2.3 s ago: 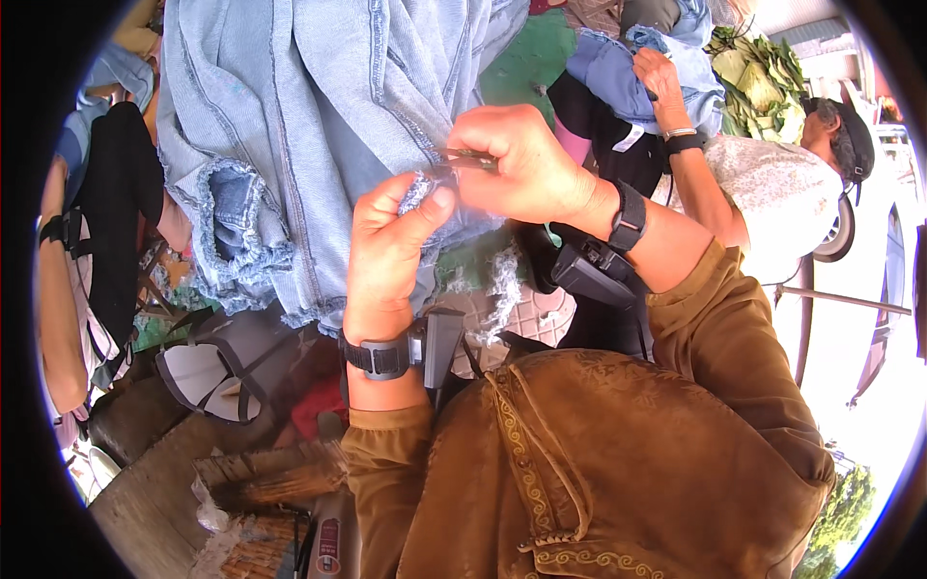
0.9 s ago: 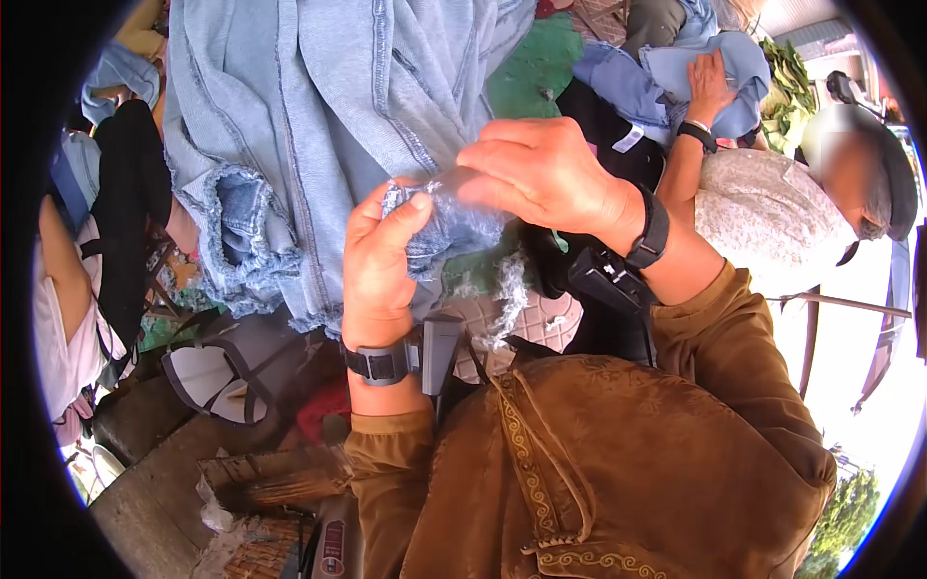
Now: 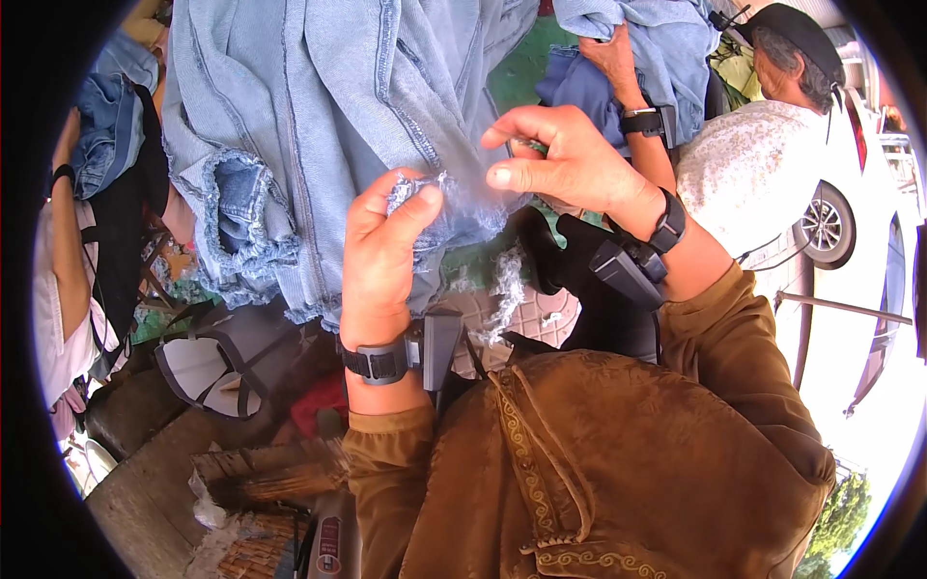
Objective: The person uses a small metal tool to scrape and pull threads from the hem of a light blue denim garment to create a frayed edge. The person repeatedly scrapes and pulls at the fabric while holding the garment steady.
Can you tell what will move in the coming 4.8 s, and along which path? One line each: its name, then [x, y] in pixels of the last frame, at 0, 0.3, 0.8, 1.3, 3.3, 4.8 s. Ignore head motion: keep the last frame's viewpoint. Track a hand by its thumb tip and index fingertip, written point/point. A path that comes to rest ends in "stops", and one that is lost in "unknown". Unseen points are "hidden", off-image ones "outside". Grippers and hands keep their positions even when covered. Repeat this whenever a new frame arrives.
small metal thread snips: [519, 146] [477, 172] [467, 173] [477, 157] hidden hidden
left hand: [437, 192]/[439, 186] [447, 194]/[450, 185] [457, 202]/[457, 187] [450, 199]/[447, 189] [426, 195]/[432, 174] [438, 201]/[442, 180]
right hand: [487, 179]/[490, 159] [477, 179]/[469, 165] [472, 194]/[482, 178] [465, 186]/[466, 176] [466, 192]/[464, 165] [476, 197]/[478, 178]

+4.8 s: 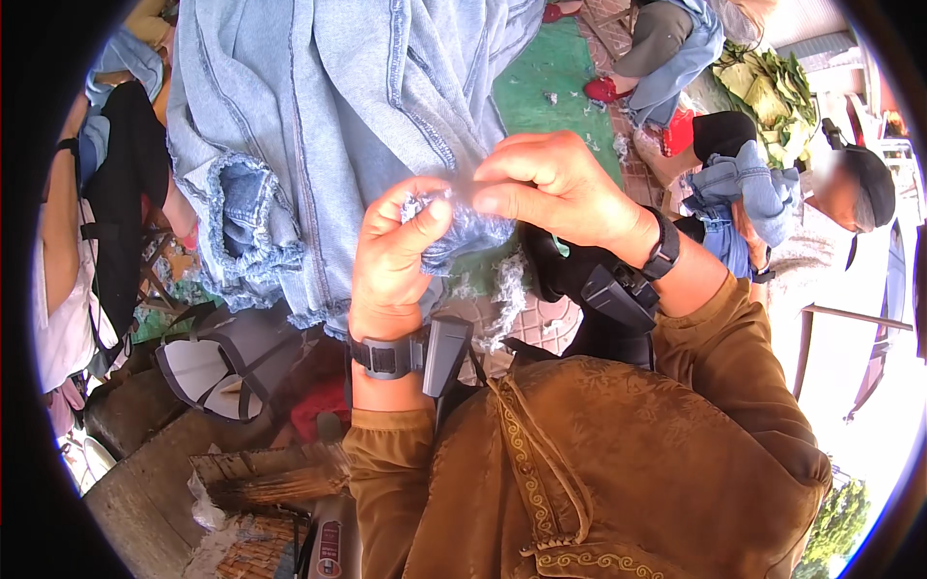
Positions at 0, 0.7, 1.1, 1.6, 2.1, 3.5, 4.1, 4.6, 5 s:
light blue denim garment: [352, 148] [351, 150] [353, 146] [353, 145] [352, 145] [388, 148] [405, 150] [415, 149] [400, 149]
small metal thread snips: hidden hidden hidden hidden hidden [520, 198] [545, 207] [495, 268] [525, 269]
left hand: [443, 208]/[447, 187] [436, 207]/[437, 187] [446, 209]/[449, 192] [446, 214]/[443, 195] [443, 219]/[445, 199] [472, 268]/[477, 265] [428, 262]/[436, 255] [472, 274]/[469, 259] [485, 263]/[486, 257]
right hand: [482, 205]/[483, 186] [479, 211]/[475, 193] [478, 195]/[473, 203] [486, 212]/[481, 193] [476, 205]/[481, 209] [496, 225]/[492, 215] [513, 233]/[520, 210] [516, 265]/[523, 258] [533, 261]/[550, 255]

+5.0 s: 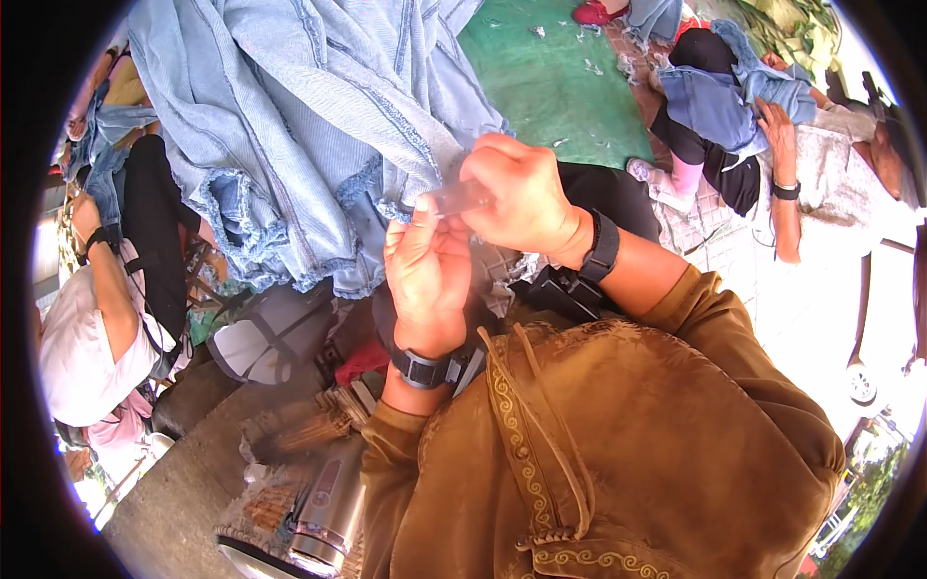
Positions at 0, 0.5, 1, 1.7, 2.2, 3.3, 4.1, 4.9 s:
light blue denim garment: [316, 127] [319, 123] [313, 125] [323, 128] [320, 134] [303, 73] [308, 55] [296, 72]
small metal thread snips: [458, 200] [460, 150] [452, 147] [474, 150] [470, 152] [399, 69] [375, 106] [425, 38]
left hand: [422, 203]/[424, 196] [415, 204]/[416, 195] [420, 201]/[425, 189] [420, 182]/[439, 172] [428, 188]/[426, 171] [357, 193]/[295, 136] [320, 146]/[340, 135] [344, 176]/[339, 146]
right hand: [468, 190]/[480, 181] [443, 189]/[452, 194] [443, 188]/[453, 192] [469, 186]/[469, 191] [455, 189]/[460, 188] [378, 121]/[395, 111] [367, 122]/[369, 109] [382, 79]/[384, 87]

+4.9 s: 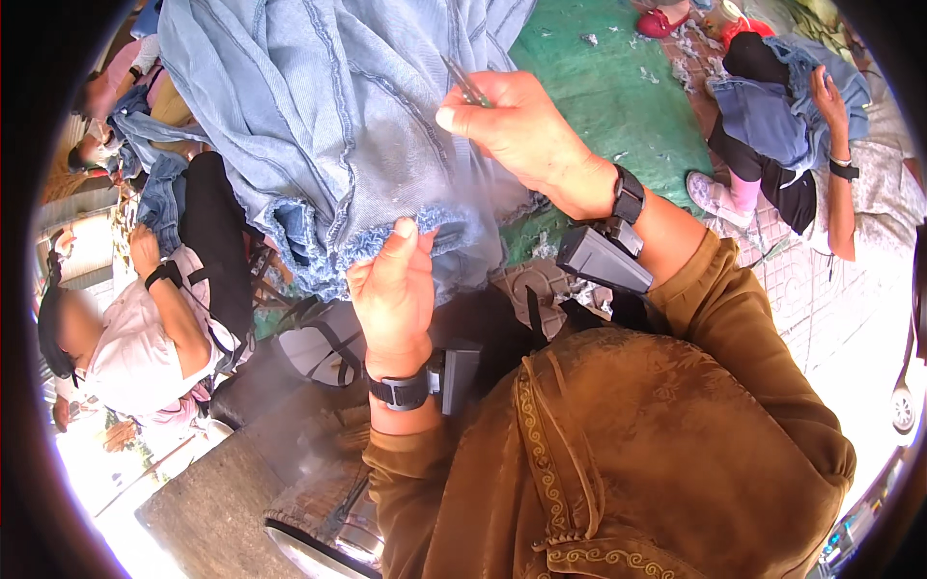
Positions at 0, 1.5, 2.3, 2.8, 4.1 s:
small metal thread snips: [466, 85] [442, 196] [463, 175] [522, 147] [450, 192]
left hand: [402, 228]/[395, 199] [422, 215]/[431, 192] [436, 207]/[449, 197] [440, 205]/[455, 206] [427, 210]/[439, 195]
right hand: [429, 131]/[433, 135] [470, 185]/[466, 175] [477, 188]/[477, 167] [506, 166]/[505, 151] [467, 202]/[462, 182]

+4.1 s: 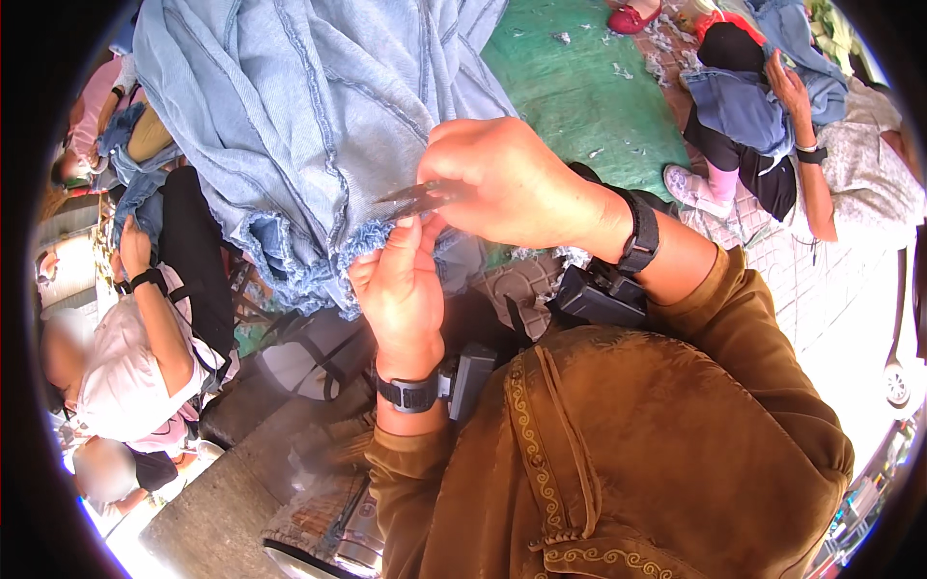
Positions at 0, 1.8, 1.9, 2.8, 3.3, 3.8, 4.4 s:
small metal thread snips: [423, 197] [486, 209] [479, 206] [460, 248] [506, 210] hidden hidden
left hand: [400, 217]/[412, 200] [393, 212]/[420, 200] [393, 214]/[419, 199] [397, 214]/[421, 210] [387, 236]/[410, 225] [380, 238]/[401, 229] [378, 237]/[401, 228]
right hand: [441, 206]/[435, 186] [465, 236]/[470, 218] [461, 230]/[465, 211] [466, 269]/[471, 255] [473, 237]/[483, 214] [461, 230]/[472, 195] [443, 222]/[467, 200]

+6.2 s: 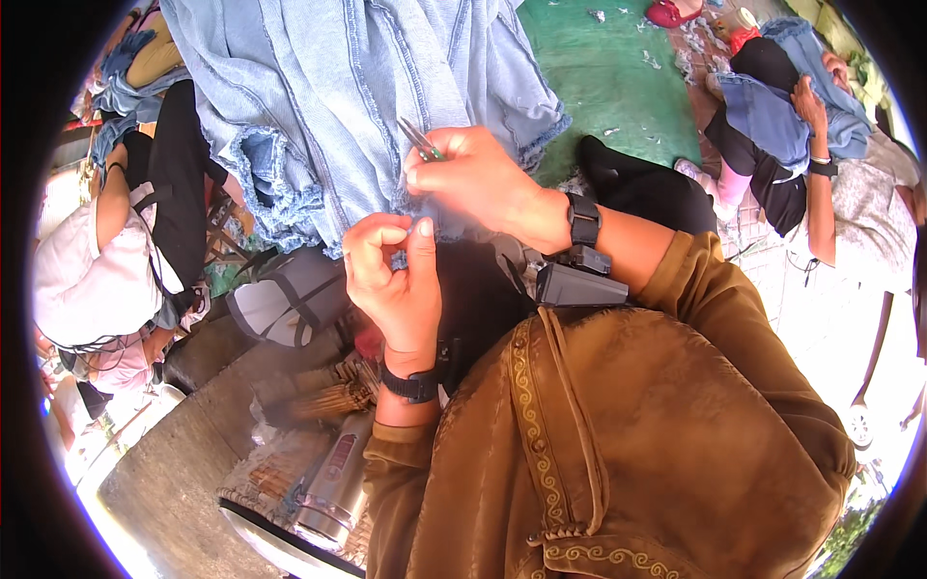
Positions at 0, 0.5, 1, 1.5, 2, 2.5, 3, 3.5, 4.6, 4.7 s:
light blue denim garment: [362, 104] [370, 106] [346, 127] [343, 125] [345, 125] [347, 129] [343, 130] [347, 120] stops
small metal thread snips: [422, 142] [410, 159] [373, 172] [374, 174] [380, 165] [387, 161] [394, 158] [401, 154] hidden hidden
left hand: [425, 226]/[400, 225] [397, 197]/[394, 179] [386, 204]/[373, 207] [377, 199]/[369, 197] [365, 222]/[368, 218] [387, 227]/[386, 222] [390, 222]/[391, 217] [386, 194]/[378, 189] [384, 217]/[384, 208] [385, 216]/[385, 207]
right hand: [411, 178]/[409, 175] [413, 170]/[403, 155] [383, 182]/[382, 171] [382, 187]/[381, 173] [373, 185]/[377, 166] [429, 212]/[449, 220] [418, 200]/[448, 213] [403, 159]/[396, 163] [419, 198]/[446, 211] [422, 195]/[450, 209]

